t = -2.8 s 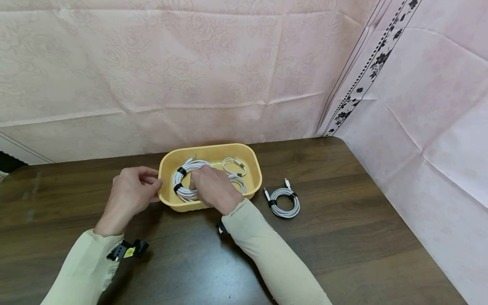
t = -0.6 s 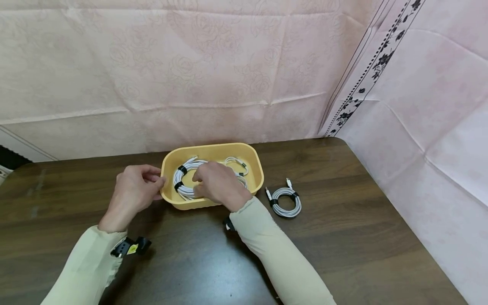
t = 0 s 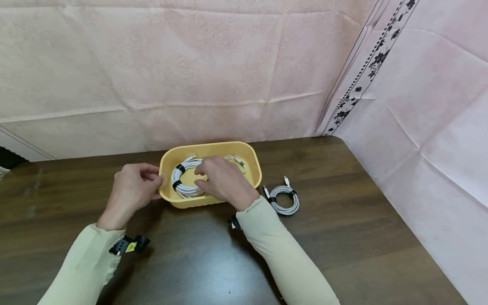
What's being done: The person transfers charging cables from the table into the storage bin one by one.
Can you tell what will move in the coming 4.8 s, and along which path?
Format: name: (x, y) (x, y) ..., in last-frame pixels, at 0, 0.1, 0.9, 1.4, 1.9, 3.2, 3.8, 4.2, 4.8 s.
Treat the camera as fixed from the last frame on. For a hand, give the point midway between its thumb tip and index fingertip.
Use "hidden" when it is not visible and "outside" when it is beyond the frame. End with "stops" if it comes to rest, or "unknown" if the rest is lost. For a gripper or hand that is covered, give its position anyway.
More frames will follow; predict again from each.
right hand: (197, 182) (198, 180) (208, 179) (219, 182) (224, 184) (233, 181) (239, 181) (241, 182) (249, 182)

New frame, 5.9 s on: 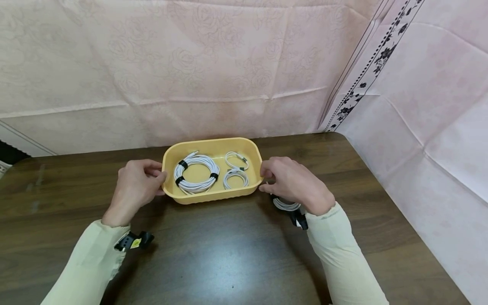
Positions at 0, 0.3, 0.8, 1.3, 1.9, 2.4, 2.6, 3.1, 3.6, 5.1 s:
medium coiled grey-white cable with black straps: (287, 197) (287, 197) (287, 197) (287, 197) (287, 197) (287, 197) (286, 196) (287, 196) (287, 195) (289, 187)
right hand: (259, 186) (261, 187) (263, 190) (267, 194) (273, 199) (275, 201) (275, 201) (277, 202) (279, 202) (282, 195)

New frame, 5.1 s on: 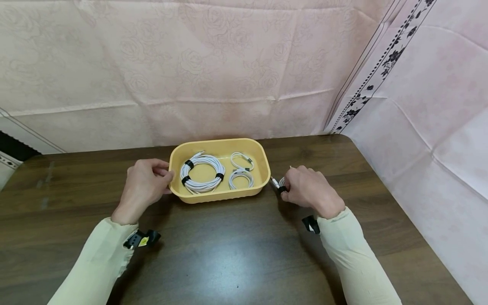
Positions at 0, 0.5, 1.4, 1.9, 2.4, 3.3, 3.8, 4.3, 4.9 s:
medium coiled grey-white cable with black straps: (294, 188) (295, 186) (295, 180) (293, 177) (293, 176) (292, 173) (290, 170) (288, 169) (285, 168)
right hand: (288, 196) (288, 192) (289, 186) (288, 184) (288, 183) (287, 180) (283, 179) (282, 177) (279, 177)

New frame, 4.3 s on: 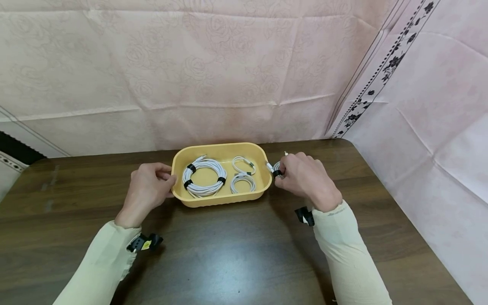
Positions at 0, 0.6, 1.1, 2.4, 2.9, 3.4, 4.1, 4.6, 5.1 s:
medium coiled grey-white cable with black straps: (289, 173) (287, 172) (284, 171) (279, 170) (278, 170) (276, 170) (273, 169) (271, 170) (268, 169)
right hand: (283, 181) (280, 180) (277, 180) (271, 179) (270, 179) (269, 179) (267, 178) (263, 178) (263, 178)

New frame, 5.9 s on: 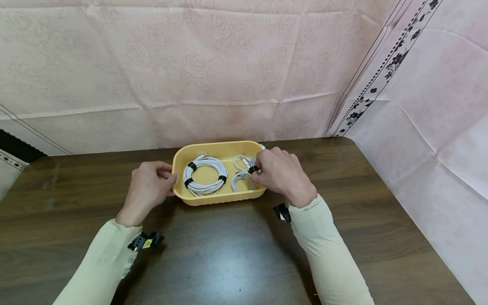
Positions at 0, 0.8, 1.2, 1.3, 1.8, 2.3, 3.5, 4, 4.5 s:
medium coiled grey-white cable with black straps: (265, 168) (263, 167) (262, 167) (261, 167) (259, 167) (257, 167) (252, 167) (249, 167) (247, 166)
right hand: (258, 176) (257, 175) (256, 175) (256, 175) (253, 175) (251, 175) (246, 175) (244, 174) (242, 174)

